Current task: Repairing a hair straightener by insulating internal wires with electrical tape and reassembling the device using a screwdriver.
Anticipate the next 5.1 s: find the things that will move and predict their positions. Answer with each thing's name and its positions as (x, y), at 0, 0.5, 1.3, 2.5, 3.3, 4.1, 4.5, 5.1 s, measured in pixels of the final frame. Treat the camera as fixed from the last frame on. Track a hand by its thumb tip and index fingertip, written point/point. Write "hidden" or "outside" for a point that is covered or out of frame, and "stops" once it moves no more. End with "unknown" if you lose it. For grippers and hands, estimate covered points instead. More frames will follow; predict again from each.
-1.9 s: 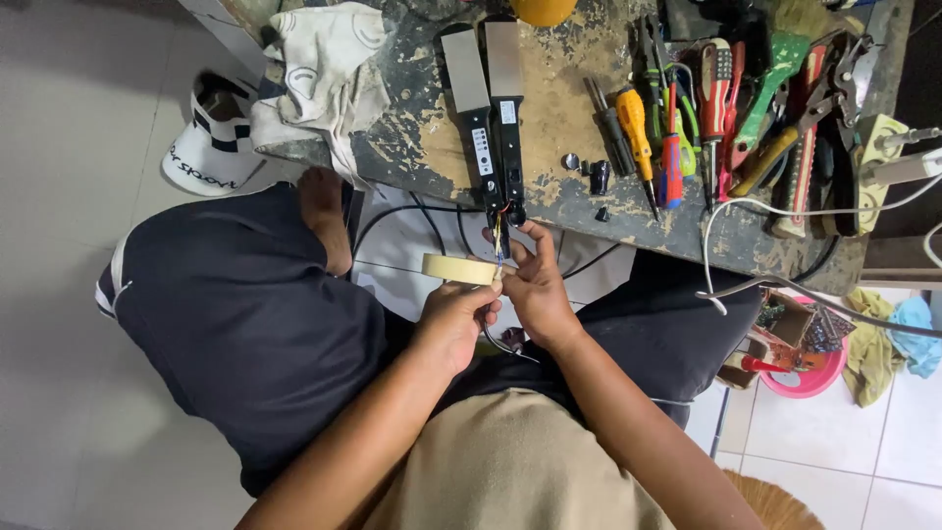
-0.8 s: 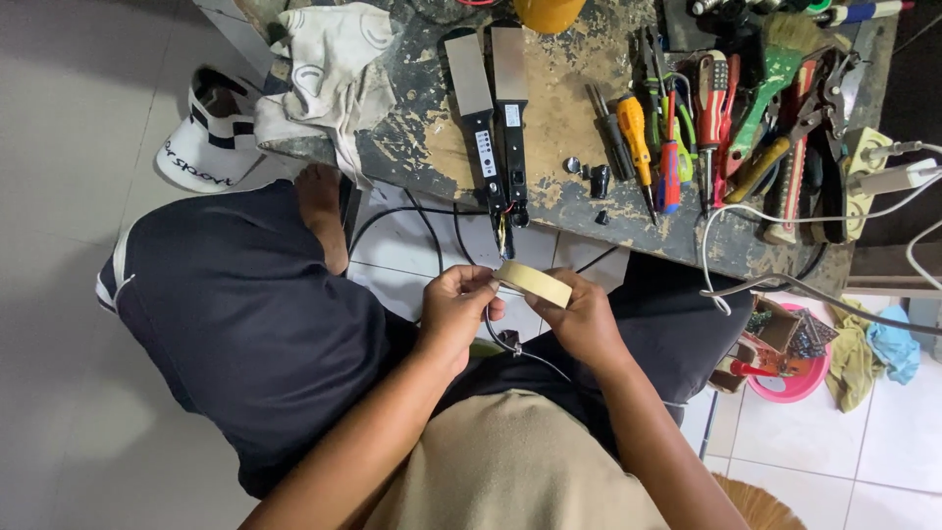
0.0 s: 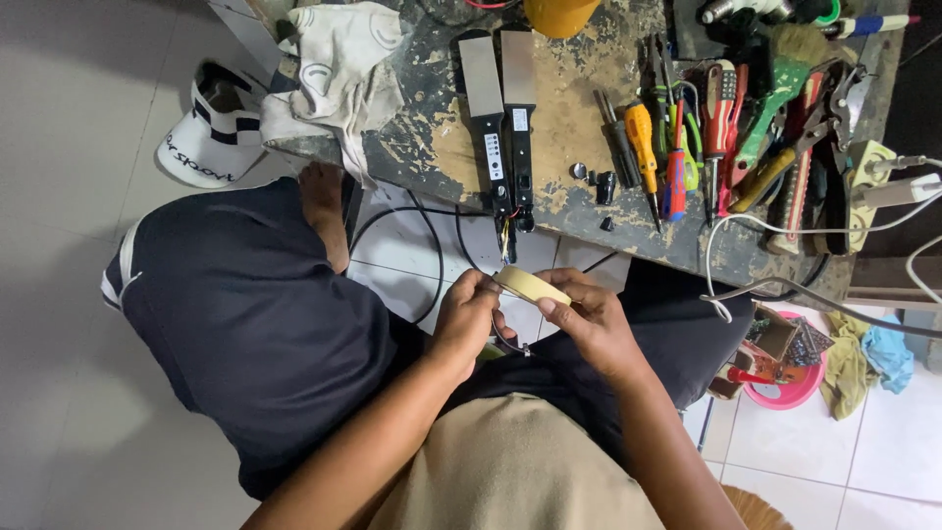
right hand: (539, 301)/(549, 321) (541, 297)/(542, 309) (533, 294)/(539, 313) (532, 294)/(527, 305) (524, 291)/(518, 288) (524, 294)/(526, 295) (531, 292)/(527, 303) (534, 286)/(527, 292)

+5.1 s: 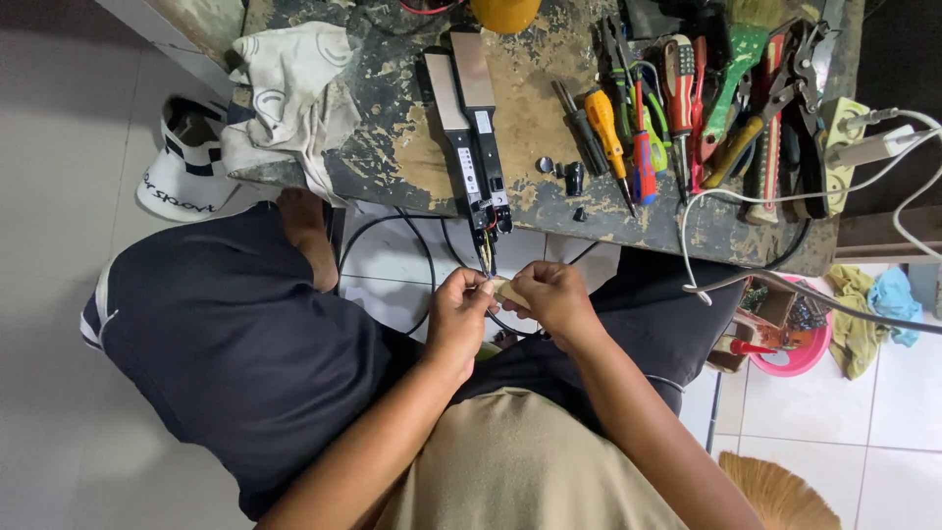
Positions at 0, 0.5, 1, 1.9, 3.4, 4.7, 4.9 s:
roll of beige masking tape: (514, 294) (542, 291) (600, 150) (582, 169) stops
left hand: (489, 283)/(492, 286) (474, 276)/(478, 281) (471, 276)/(473, 274) (482, 273)/(487, 262) (494, 296)/(491, 282) (493, 300)/(486, 277) (498, 299)/(478, 282)
right hand: (516, 283)/(509, 290) (552, 289)/(550, 288) (601, 175)/(606, 151) (500, 278)/(493, 291) (499, 285)/(505, 281) (506, 277)/(500, 285) (507, 276)/(504, 282)

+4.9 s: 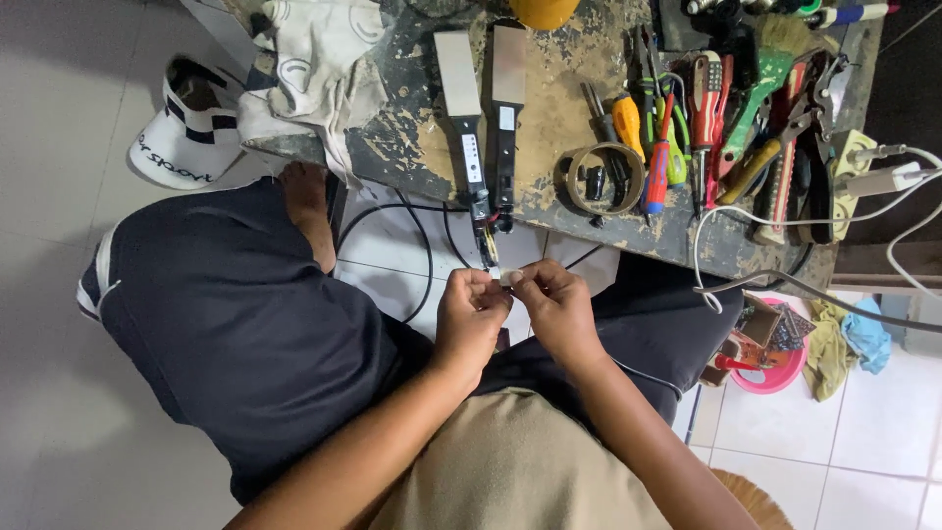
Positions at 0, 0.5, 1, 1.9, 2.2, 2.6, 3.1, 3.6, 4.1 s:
left hand: (507, 301)/(488, 282) (511, 290)/(501, 279) (510, 292)/(503, 278) (508, 295)/(498, 270) (505, 287)/(507, 282) (499, 283)/(501, 284) (498, 279)/(502, 283) (497, 282)/(501, 287) (503, 293)/(510, 282)

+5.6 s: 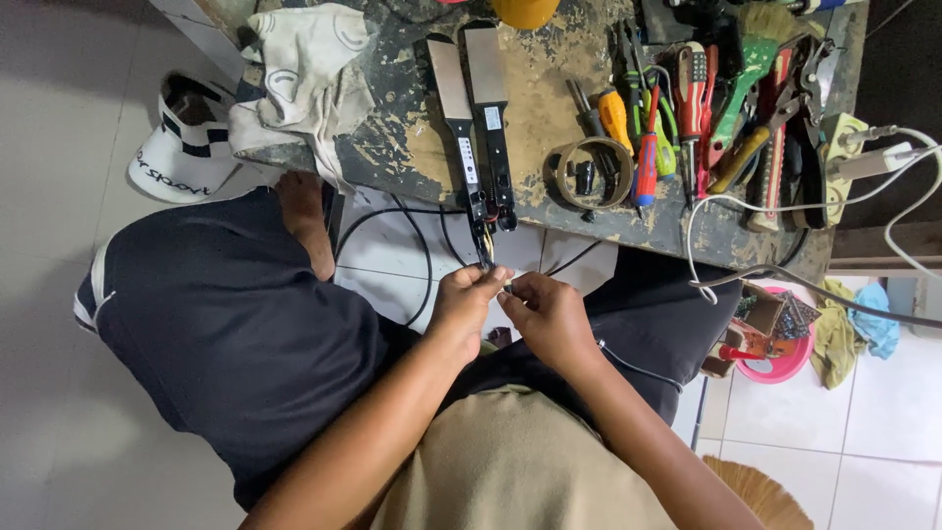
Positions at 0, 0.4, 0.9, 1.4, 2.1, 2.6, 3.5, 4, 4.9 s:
short strip of masking tape: (506, 287) (508, 276) (516, 266) (522, 259) (523, 269) (514, 261) (517, 251) (526, 251) hidden
left hand: (507, 268)/(509, 274) (506, 264)/(521, 262) (485, 242)/(489, 231) (487, 245)/(489, 238) (492, 246)/(479, 227) (489, 243)/(484, 224) (491, 241)/(486, 223) (490, 241)/(486, 223) (499, 249)/(493, 227)
right hand: (511, 301)/(510, 297) (507, 282)/(497, 284) (517, 273)/(508, 279) (537, 262)/(514, 274) (526, 278)/(526, 273) (527, 265)/(507, 276) (523, 264)/(510, 272) (523, 267)/(528, 271) (532, 254)/(524, 270)

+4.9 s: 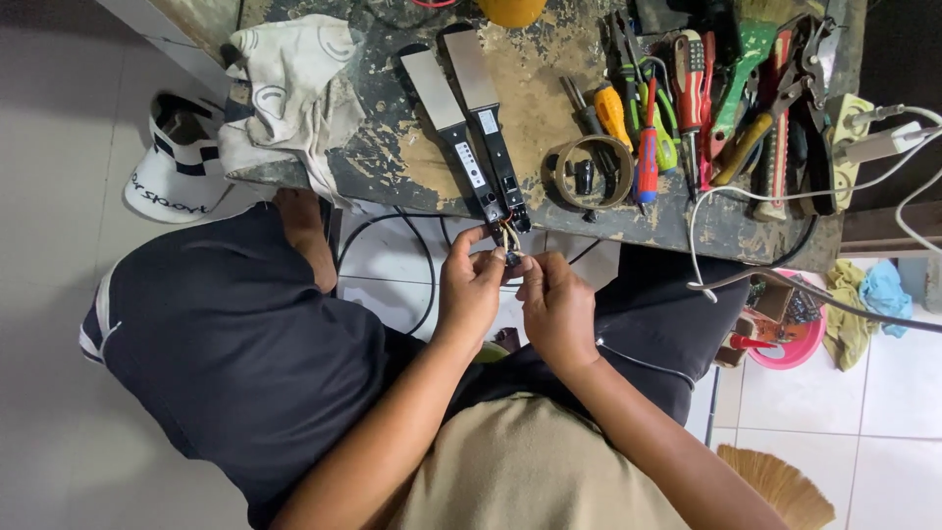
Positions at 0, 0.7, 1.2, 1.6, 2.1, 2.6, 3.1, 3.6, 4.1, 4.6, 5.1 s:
left hand: (498, 255)/(492, 232) (502, 256)/(497, 233) (507, 261)/(495, 237) (498, 260)/(490, 240) (501, 259)/(496, 244) (497, 261)/(494, 243) (497, 259)/(493, 242) (492, 256)/(473, 231) (502, 255)/(497, 248) (500, 254)/(499, 250) (492, 248)/(474, 233)
right hand: (531, 260)/(524, 275) (530, 252)/(523, 273) (526, 256)/(516, 277) (519, 255)/(516, 278) (521, 259)/(513, 278) (517, 263)/(512, 275) (518, 265)/(516, 269) (524, 261)/(518, 274) (524, 256)/(515, 270) (519, 260)/(515, 266) (523, 259)/(528, 255)

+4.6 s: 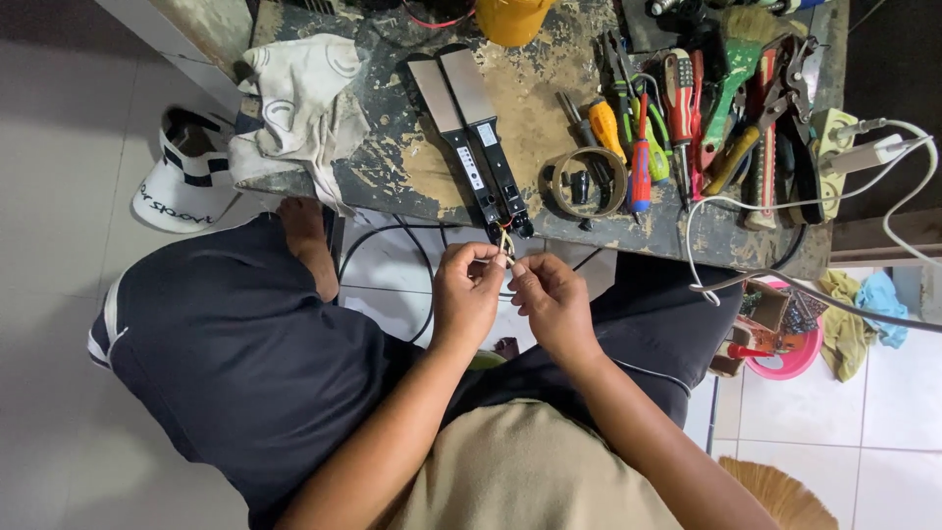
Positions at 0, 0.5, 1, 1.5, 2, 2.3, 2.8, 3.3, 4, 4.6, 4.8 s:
left hand: (500, 262)/(498, 259) (492, 256)/(475, 242) (499, 261)/(496, 246) (498, 261)/(496, 247) (495, 260)/(496, 249) (494, 261)/(494, 248) (496, 260)/(495, 247) (496, 261)/(495, 249) (499, 260)/(498, 255) stops

